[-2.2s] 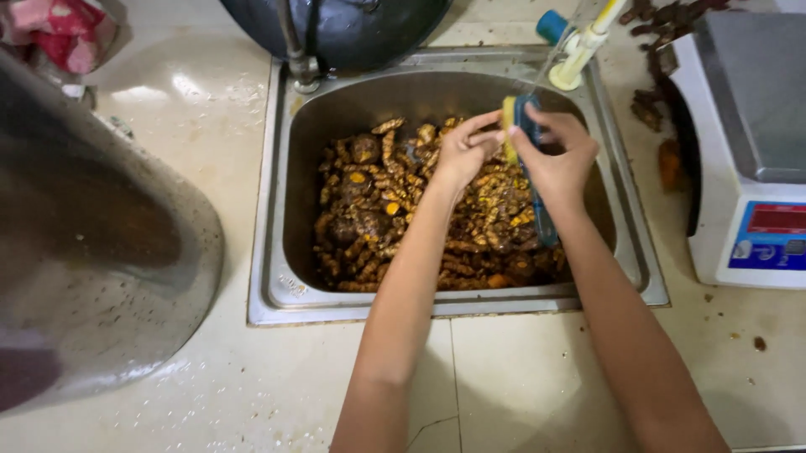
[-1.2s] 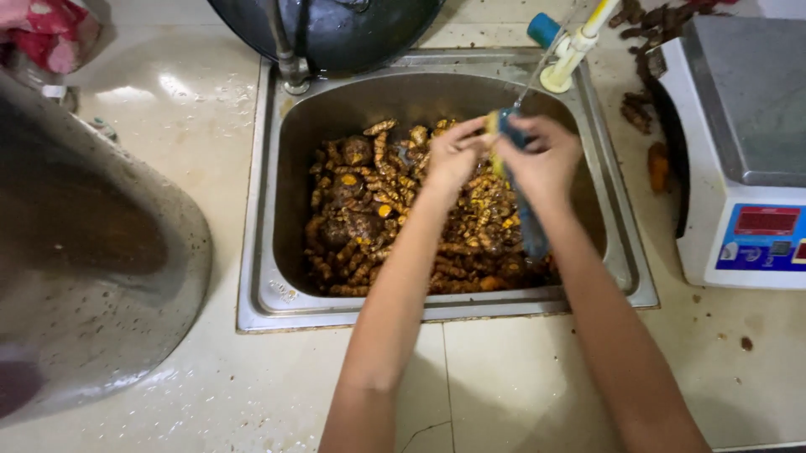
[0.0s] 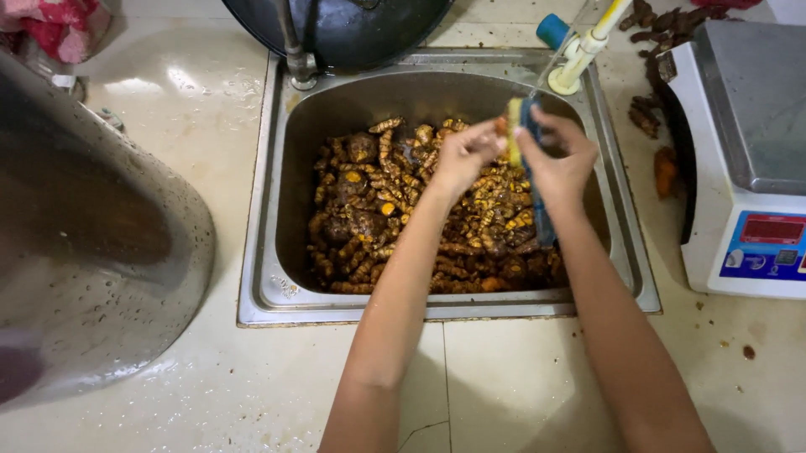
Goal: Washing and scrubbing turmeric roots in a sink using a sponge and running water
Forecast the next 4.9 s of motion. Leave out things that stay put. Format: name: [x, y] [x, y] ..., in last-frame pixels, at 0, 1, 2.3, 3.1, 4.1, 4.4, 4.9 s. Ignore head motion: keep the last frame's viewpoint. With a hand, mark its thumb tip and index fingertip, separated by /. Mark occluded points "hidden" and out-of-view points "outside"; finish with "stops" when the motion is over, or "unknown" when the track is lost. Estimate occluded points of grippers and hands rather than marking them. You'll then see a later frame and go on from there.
turmeric root with orange tip: [500, 131] [501, 132] [496, 120] [516, 130] [505, 126] [514, 128] [493, 115]
left hand: [512, 148]/[504, 117] [504, 144]/[502, 116] [497, 134]/[490, 114] [518, 139]/[514, 129] [508, 128]/[504, 118] [513, 137]/[513, 123] [487, 118]/[485, 108]
right hand: [515, 133]/[532, 114] [512, 128]/[529, 114] [507, 129]/[524, 108] [527, 129]/[544, 123] [517, 129]/[534, 115] [523, 129]/[542, 116] [492, 157]/[510, 138]

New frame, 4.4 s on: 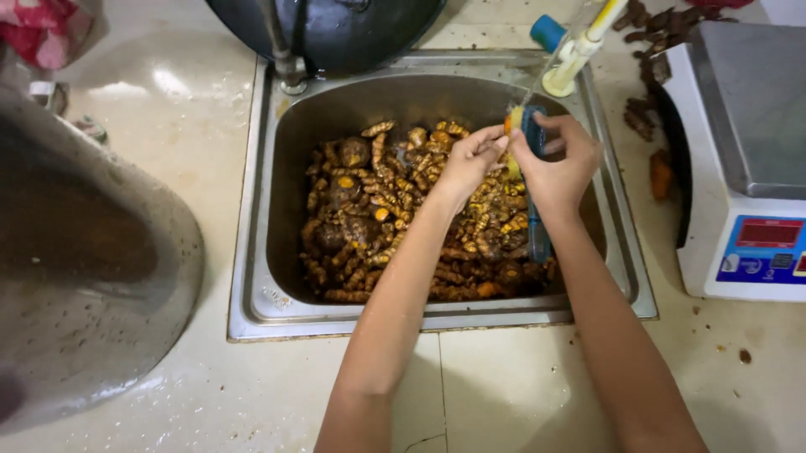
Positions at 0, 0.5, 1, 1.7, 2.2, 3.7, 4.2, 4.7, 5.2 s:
blue scrub brush with yellow sponge head: [530, 170] [515, 176] [536, 171] [523, 152] [523, 163] [498, 179] [493, 190] [511, 190] [502, 174]
turmeric root with orange tip: [508, 131] [486, 118] [490, 120] [481, 150] [495, 127] hidden hidden hidden hidden
left hand: [506, 141]/[507, 126] [480, 122]/[478, 111] [479, 122]/[487, 111] [483, 135]/[493, 136] [502, 134]/[497, 116] unknown
right hand: [517, 133]/[535, 119] [486, 162]/[503, 142] [518, 131]/[541, 117] [499, 141]/[517, 114] [512, 137]/[543, 114] [483, 169]/[497, 141] [476, 167]/[490, 148] [488, 156]/[509, 144] [497, 151]/[512, 128]

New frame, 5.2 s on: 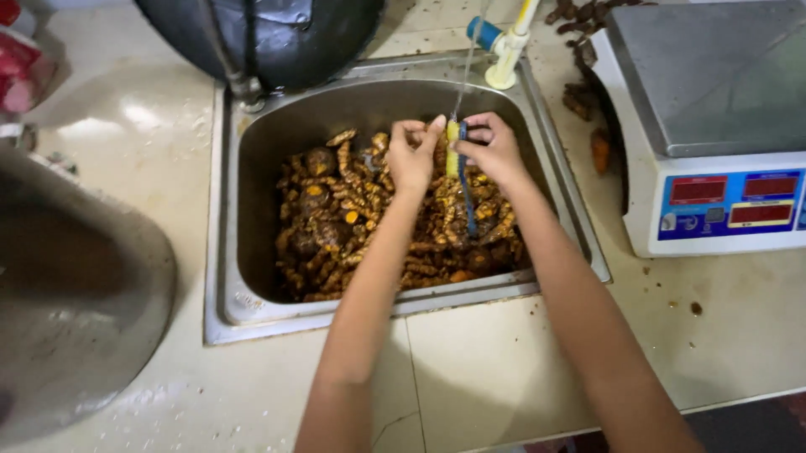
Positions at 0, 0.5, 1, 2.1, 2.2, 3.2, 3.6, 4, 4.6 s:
blue scrub brush with yellow sponge head: [462, 167] [468, 171] [466, 154] [462, 132] [465, 130] [441, 145] [476, 145] [494, 140] [487, 142]
knobby orange turmeric root: hidden [455, 191] hidden [434, 128] [441, 135] [412, 137] [447, 127] [475, 147] [467, 131]
left hand: [442, 122]/[426, 124] [452, 170]/[439, 144] [413, 230]/[426, 221] [440, 120]/[443, 115] [440, 121]/[443, 117] [409, 124]/[431, 109] [456, 139]/[446, 119] [480, 164]/[473, 142] [470, 146]/[460, 119]
right hand: [454, 146]/[466, 124] [449, 141]/[463, 123] [442, 144]/[461, 119] [453, 129]/[453, 96] [451, 132]/[453, 98] [429, 156]/[427, 135] [459, 128]/[470, 110] [483, 113]/[491, 100] [469, 119]/[479, 106]

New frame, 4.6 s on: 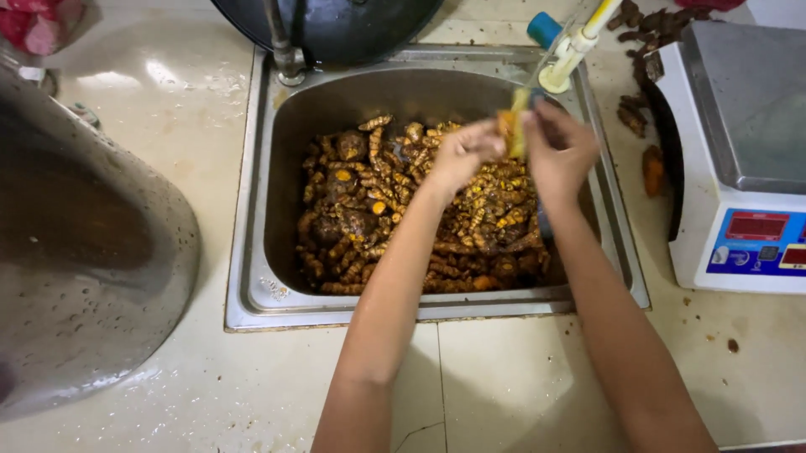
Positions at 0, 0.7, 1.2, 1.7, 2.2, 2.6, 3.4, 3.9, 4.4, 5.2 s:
blue scrub brush with yellow sponge head: [530, 145] [537, 144] [527, 144] [536, 152] [530, 150] [499, 179] [526, 148] [525, 148] [500, 175] [520, 152]
knobby orange turmeric root: [506, 130] [499, 130] [502, 126] [508, 144] [503, 143] [468, 100] [501, 129] [500, 131] [452, 106] [491, 125]
left hand: [507, 146]/[500, 117] [490, 146]/[498, 117] [500, 134]/[494, 112] [511, 153]/[506, 128] [501, 149]/[498, 127] [465, 103]/[461, 86] [503, 134]/[500, 114] [498, 131]/[497, 115] [444, 105]/[446, 94] [490, 129]/[486, 115]
right hand: [513, 118]/[528, 105] [546, 103]/[560, 98] [521, 108]/[539, 93] [526, 115]/[542, 105] [517, 114]/[529, 106] [484, 146]/[496, 126] [519, 120]/[532, 108] [513, 115]/[525, 103] [484, 143]/[490, 126] [509, 117]/[522, 101]

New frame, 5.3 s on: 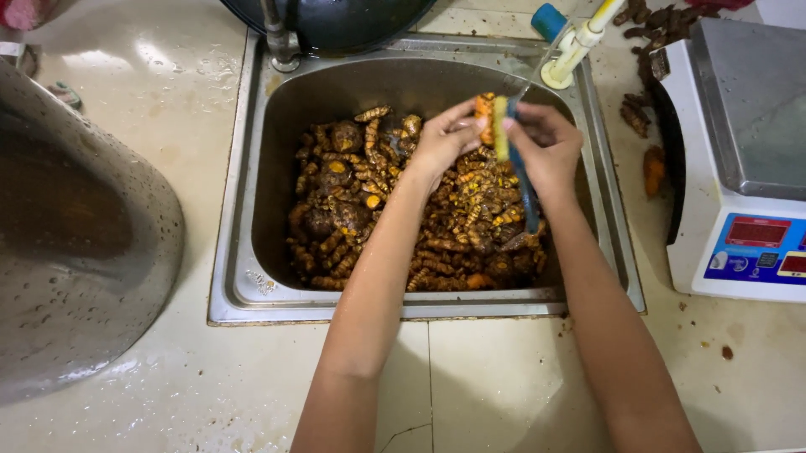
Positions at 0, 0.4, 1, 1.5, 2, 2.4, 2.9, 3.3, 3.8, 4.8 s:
blue scrub brush with yellow sponge head: [515, 152] [521, 132] [536, 131] [526, 132] [536, 129] [522, 138] [533, 129] [527, 129] [518, 129] [517, 141]
knobby orange turmeric root: [485, 120] [492, 135] [491, 129] [487, 127] [487, 129] [484, 118] [494, 125] [494, 118] [489, 121] [486, 127]
left hand: [486, 121]/[476, 99] [497, 141]/[490, 112] [493, 132]/[488, 108] [493, 139]/[487, 109] [482, 136]/[484, 109] [481, 138]/[479, 98] [492, 139]/[491, 106] [486, 129]/[483, 105] [486, 129]/[484, 107] [474, 130]/[484, 111]
right hand: [498, 123]/[514, 106] [507, 124]/[520, 103] [522, 120]/[542, 99] [500, 131]/[513, 116] [517, 127]/[527, 110] [502, 138]/[507, 124] [511, 129]/[522, 114] [503, 130]/[517, 114] [501, 134]/[513, 115] [495, 155]/[499, 137]

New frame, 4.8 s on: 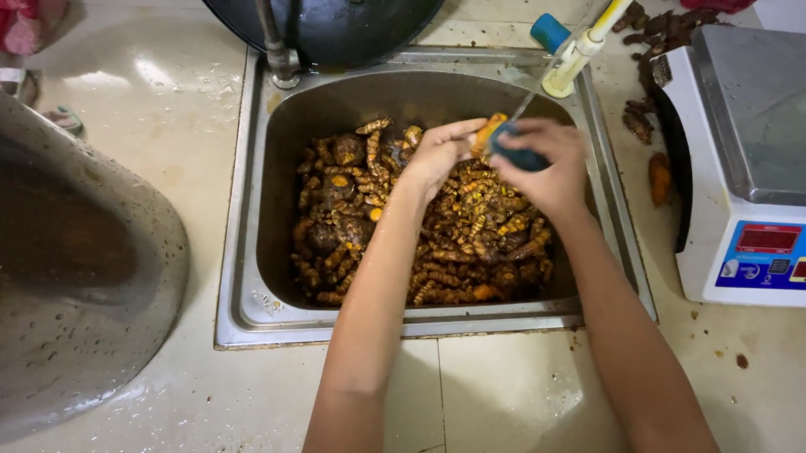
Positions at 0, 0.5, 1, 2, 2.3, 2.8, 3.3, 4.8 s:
blue scrub brush with yellow sponge head: [518, 148] [500, 158] [493, 161] [534, 158] [501, 178] [513, 166] [527, 156] [507, 168]
knobby orange turmeric root: [486, 135] [486, 132] [481, 132] [504, 144] [474, 123] [489, 117] [498, 131] [472, 143]
left hand: [474, 138]/[483, 118] [468, 136]/[481, 119] [465, 137]/[479, 121] [506, 155]/[502, 130] [474, 143]/[466, 108] [488, 137]/[478, 104] [501, 147]/[485, 114] [472, 122]/[478, 143]
right hand: [496, 163]/[500, 145] [479, 168]/[485, 150] [476, 175]/[479, 153] [519, 129]/[542, 110] [481, 160]/[495, 138] [496, 148]/[515, 126] [514, 133]/[532, 115] [490, 148]/[507, 126]

